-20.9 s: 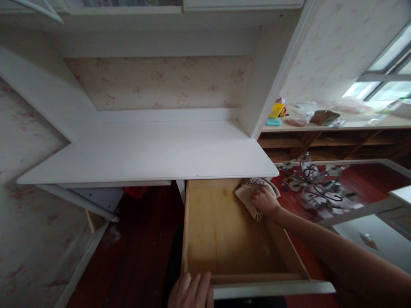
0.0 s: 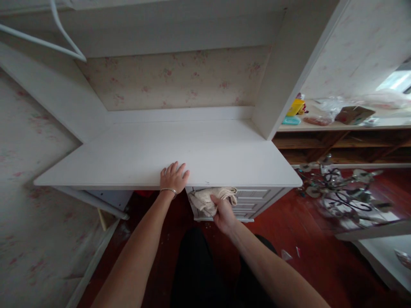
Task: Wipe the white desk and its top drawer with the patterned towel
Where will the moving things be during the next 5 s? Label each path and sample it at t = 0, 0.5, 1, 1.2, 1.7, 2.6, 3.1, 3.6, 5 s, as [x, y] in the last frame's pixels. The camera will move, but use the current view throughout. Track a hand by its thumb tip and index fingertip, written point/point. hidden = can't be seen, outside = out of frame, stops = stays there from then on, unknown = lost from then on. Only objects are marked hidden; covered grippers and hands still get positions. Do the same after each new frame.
cream patterned towel: [212, 200] [234, 205] [270, 198] [260, 189] [205, 146] [189, 145] stops
right hand: [210, 196]/[210, 190] [233, 201]/[235, 196] [268, 194]/[267, 185] [262, 185]/[258, 175] [202, 148]/[200, 144] [203, 157]/[200, 147] unknown

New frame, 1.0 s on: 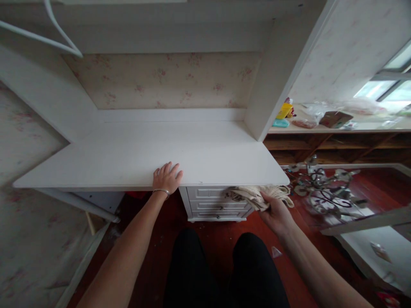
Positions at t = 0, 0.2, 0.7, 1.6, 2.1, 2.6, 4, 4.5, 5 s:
cream patterned towel: [260, 197] [251, 188] [199, 146] [183, 146] stops
right hand: [258, 193]/[257, 184] [252, 184]/[248, 175] [196, 149]/[194, 145] [197, 157]/[194, 147] unknown

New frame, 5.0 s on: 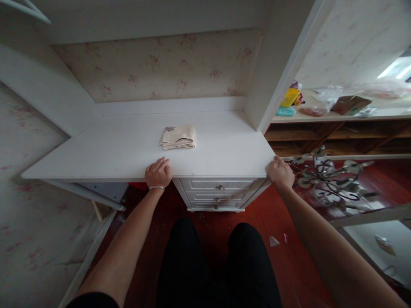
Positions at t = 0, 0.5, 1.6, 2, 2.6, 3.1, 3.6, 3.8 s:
right hand: [274, 162]/[276, 157] [274, 162]/[276, 157] [282, 165]/[279, 162] stops

